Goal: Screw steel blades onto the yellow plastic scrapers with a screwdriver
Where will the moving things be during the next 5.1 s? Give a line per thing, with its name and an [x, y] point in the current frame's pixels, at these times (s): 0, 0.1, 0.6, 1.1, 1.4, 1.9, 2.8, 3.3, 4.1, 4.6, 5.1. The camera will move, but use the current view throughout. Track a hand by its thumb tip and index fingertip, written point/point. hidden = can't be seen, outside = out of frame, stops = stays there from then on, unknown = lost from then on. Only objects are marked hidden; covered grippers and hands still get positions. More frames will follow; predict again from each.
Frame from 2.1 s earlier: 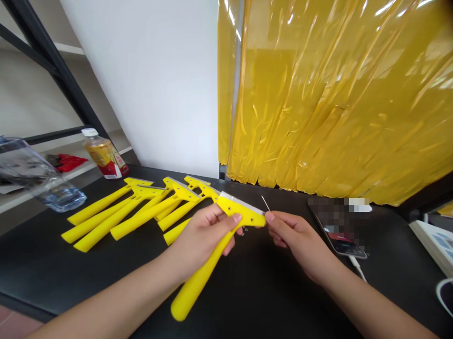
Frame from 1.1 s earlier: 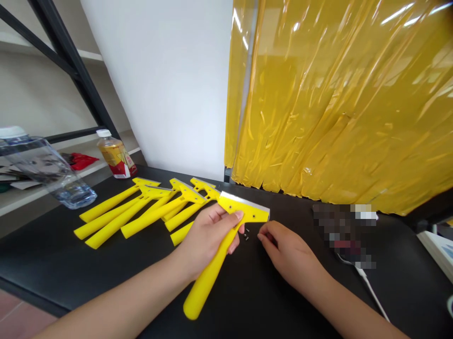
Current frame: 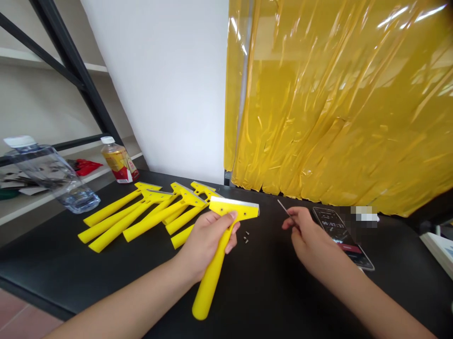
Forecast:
yellow plastic scraper with steel blade: [219, 252] [218, 249] [217, 242] [217, 243] [217, 243] [217, 244] [221, 258] [220, 259] [219, 257] [215, 251] [215, 251]
screwdriver with red and black handle: [292, 218] [293, 215] [281, 230] [279, 235] [280, 234] [280, 234] [288, 223] [286, 226] [287, 223] [285, 245] [284, 240]
small silver screw: [247, 233] [247, 233] [247, 233] [247, 233] [249, 233] [248, 234] [251, 219] [247, 221] [251, 262] stops
left hand: [237, 209]/[236, 233] [235, 206]/[236, 230] [231, 205]/[230, 221] [232, 205]/[231, 223] [233, 206]/[230, 223] [233, 205]/[232, 224] [240, 220]/[237, 224] [239, 221]/[237, 225] [238, 220]/[235, 223] [234, 214]/[231, 218] [235, 214]/[231, 219]
right hand: [293, 229]/[284, 214] [295, 223]/[286, 217] [282, 232]/[274, 231] [279, 236]/[272, 235] [280, 236]/[272, 234] [279, 236]/[272, 234] [291, 230]/[283, 223] [289, 233]/[280, 225] [289, 232]/[282, 221] [275, 248]/[280, 259] [275, 243]/[274, 249]

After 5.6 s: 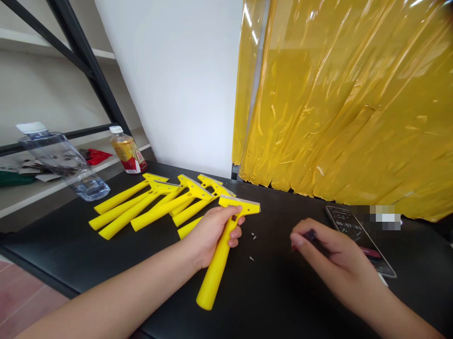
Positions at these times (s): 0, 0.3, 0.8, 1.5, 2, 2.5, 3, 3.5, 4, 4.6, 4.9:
yellow plastic scraper with steel blade: [223, 246] [223, 245] [226, 252] [230, 264] [231, 262] [231, 261] [225, 252] [221, 246] [220, 242] stops
screwdriver with red and black handle: [304, 238] [266, 271] [294, 248] [298, 241] [329, 221] [313, 243] [299, 240] [296, 235] [293, 238] stops
small silver screw: [251, 258] [251, 258] hidden hidden [265, 228] [266, 229] [259, 220] [254, 216] stops
left hand: [243, 209]/[239, 213] [243, 209]/[240, 214] [252, 215]/[246, 229] [267, 231]/[257, 254] [259, 226]/[254, 237] [260, 224]/[253, 242] [253, 217]/[245, 238] [249, 214]/[235, 236] stops
right hand: [294, 237]/[294, 247] [259, 272]/[250, 264] [277, 250]/[273, 255] [278, 241]/[277, 248] [309, 221]/[297, 216] [315, 248]/[309, 248] [299, 251]/[295, 247] [295, 242]/[302, 246] [293, 244]/[302, 254] [290, 241]/[299, 253] [286, 242]/[296, 254]

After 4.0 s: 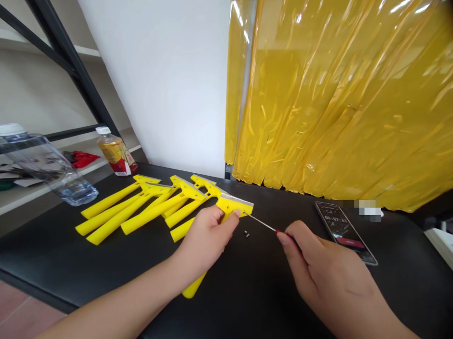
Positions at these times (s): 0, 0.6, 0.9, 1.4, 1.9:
left hand: [240, 212]/[226, 234] [238, 211]/[226, 233] [239, 211]/[227, 235] [238, 211]/[225, 232] [236, 205]/[222, 224]
right hand: [282, 240]/[291, 250] [279, 237]/[288, 248] [276, 239]/[285, 249] [274, 236]/[281, 256] [271, 241]/[266, 246]

